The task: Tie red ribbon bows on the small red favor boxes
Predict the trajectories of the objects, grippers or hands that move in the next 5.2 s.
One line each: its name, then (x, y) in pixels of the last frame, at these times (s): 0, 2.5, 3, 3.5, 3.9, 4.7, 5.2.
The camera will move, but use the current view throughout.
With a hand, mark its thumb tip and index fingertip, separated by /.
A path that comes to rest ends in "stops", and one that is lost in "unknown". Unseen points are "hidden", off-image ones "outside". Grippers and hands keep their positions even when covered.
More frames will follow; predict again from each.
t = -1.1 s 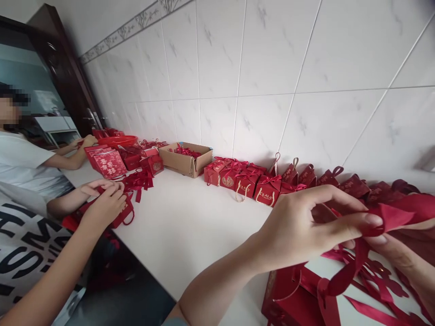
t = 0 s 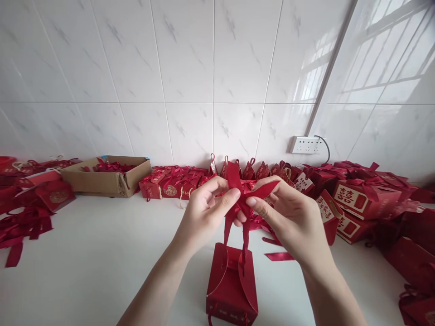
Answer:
red satin ribbon: (241, 197) (261, 212) (257, 214) (244, 202) (243, 227) (240, 255) (240, 259)
left hand: (241, 191)/(238, 200) (249, 224)/(244, 225) (247, 224)/(241, 225) (228, 199)/(228, 201) (197, 218)/(194, 220) (174, 241)/(170, 244) (169, 248)/(165, 250)

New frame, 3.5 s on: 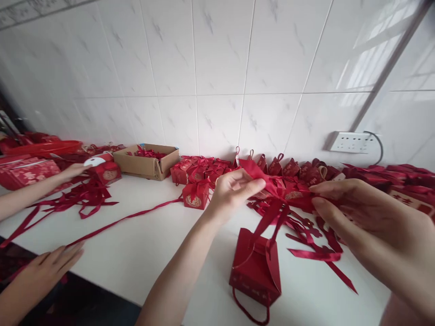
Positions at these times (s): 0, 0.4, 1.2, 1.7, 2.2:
red satin ribbon: (275, 192) (269, 216) (262, 243) (262, 247) (264, 247)
left hand: (264, 183)/(263, 187) (230, 199)/(226, 201) (205, 218)/(200, 221) (200, 223)/(195, 225) (188, 218)/(185, 210)

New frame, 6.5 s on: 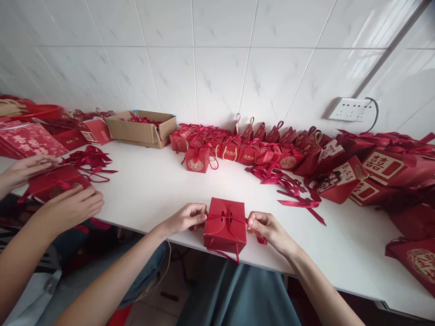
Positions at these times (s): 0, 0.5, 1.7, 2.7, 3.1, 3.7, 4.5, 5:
red satin ribbon: (227, 216) (225, 214) (226, 208) (226, 206) (228, 205) (227, 208) stops
left hand: (209, 216)/(198, 221) (211, 210)/(206, 212) (224, 204)/(221, 212) (226, 199)/(228, 206) (234, 196)/(236, 202) (229, 199)/(226, 202) (233, 194)/(229, 198) (235, 198)/(228, 199)
right hand: (248, 219)/(253, 232) (236, 213)/(232, 218) (230, 208)/(230, 208) (231, 209)/(228, 201) (231, 209)/(226, 212) (230, 210)/(224, 214) (232, 210)/(232, 214) (232, 213)/(230, 216)

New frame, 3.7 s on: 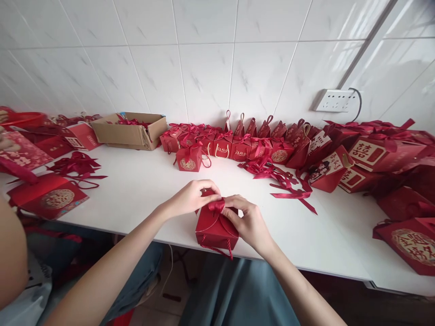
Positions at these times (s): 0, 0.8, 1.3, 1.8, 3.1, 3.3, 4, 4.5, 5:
red satin ribbon: (218, 206) (219, 205) (219, 208) (219, 207) (223, 208) (222, 208) (220, 210) (222, 210) (222, 221)
left hand: (220, 197)/(218, 200) (224, 192)/(220, 196) (226, 195)/(219, 197) (216, 203)/(216, 207) (218, 203)/(221, 215) (218, 202)/(222, 215) (217, 200)/(222, 213) (213, 204)/(215, 219) (205, 215)/(206, 224)
right hand: (221, 208)/(215, 212) (224, 207)/(224, 211) (224, 210)/(222, 214) (224, 206)/(226, 210) (227, 216)/(225, 215) (225, 212)/(225, 212) (228, 213)/(226, 213) (236, 218)/(230, 217) (249, 226)/(245, 226)

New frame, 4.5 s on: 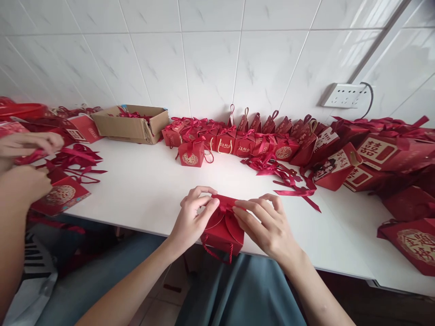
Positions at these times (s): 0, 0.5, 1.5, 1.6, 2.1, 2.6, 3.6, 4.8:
small red favor box: (223, 226) (225, 225) (228, 225) (228, 224) (229, 225) (230, 229) (234, 230) (236, 230)
red satin ribbon: (226, 205) (226, 216) (228, 219) (228, 218) (229, 217) (233, 221) (234, 222) (237, 224)
left hand: (216, 199)/(218, 214) (209, 209)/(209, 219) (213, 217)/(214, 227) (212, 216)/(212, 227) (209, 213)/(208, 227) (209, 215)/(209, 229) (213, 219)/(225, 223) (216, 220)/(233, 222)
right hand: (240, 213)/(234, 212) (253, 222)/(249, 221) (240, 210)/(246, 226) (242, 212)/(247, 227) (249, 212)/(255, 227) (262, 200)/(263, 212) (218, 194)/(223, 199) (255, 214)/(259, 217)

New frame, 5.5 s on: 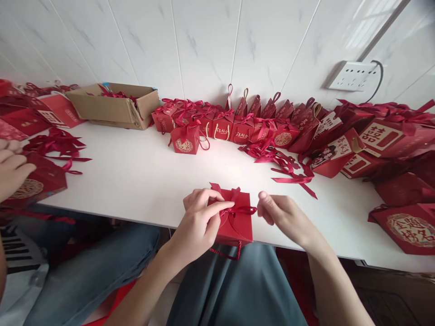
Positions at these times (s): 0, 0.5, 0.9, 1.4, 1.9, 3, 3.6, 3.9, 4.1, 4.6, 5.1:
small red favor box: (234, 217) (233, 216) (230, 215) (229, 215) (230, 215) (234, 199) (247, 214) (246, 213) stops
red satin ribbon: (235, 208) (232, 207) (229, 208) (229, 209) (230, 209) (234, 188) (246, 203) (245, 202) stops
left hand: (212, 209)/(233, 205) (213, 208)/(234, 204) (211, 207)/(214, 195) (211, 205)/(200, 221) (209, 204)/(199, 219) (183, 193)/(188, 201) (223, 204)/(221, 199) (230, 201)/(227, 208) (238, 199)/(231, 209) (240, 195)/(231, 207) (224, 192)/(222, 190)
right hand: (256, 189)/(261, 214) (248, 208)/(260, 226) (249, 205)/(258, 224) (250, 205)/(257, 222) (254, 204)/(259, 219) (276, 203)/(280, 193) (259, 223)/(269, 189) (245, 236)/(248, 216) (238, 227)/(239, 213) (242, 228)/(239, 214) (256, 242)/(258, 227)

